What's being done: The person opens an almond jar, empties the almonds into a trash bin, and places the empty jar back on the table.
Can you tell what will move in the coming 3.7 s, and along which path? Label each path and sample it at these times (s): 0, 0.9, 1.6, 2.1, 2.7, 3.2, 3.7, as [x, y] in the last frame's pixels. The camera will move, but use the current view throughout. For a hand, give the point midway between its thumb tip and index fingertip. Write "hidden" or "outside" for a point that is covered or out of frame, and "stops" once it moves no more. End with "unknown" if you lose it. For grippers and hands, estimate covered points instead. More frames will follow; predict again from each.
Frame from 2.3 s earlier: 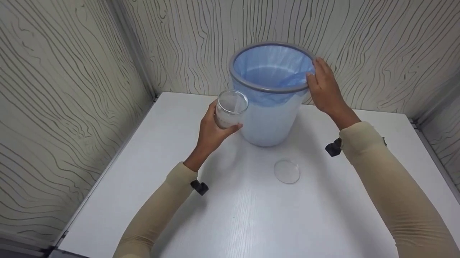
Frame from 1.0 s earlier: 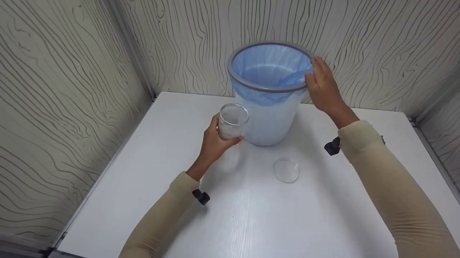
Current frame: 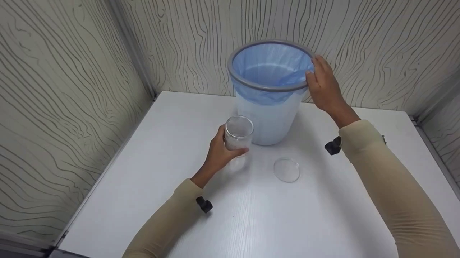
clear glass jar: [239, 133] [244, 143] [245, 149] [247, 152] stops
left hand: [246, 142] [251, 151] [253, 155] [253, 159] [253, 161] [250, 160] [239, 143]

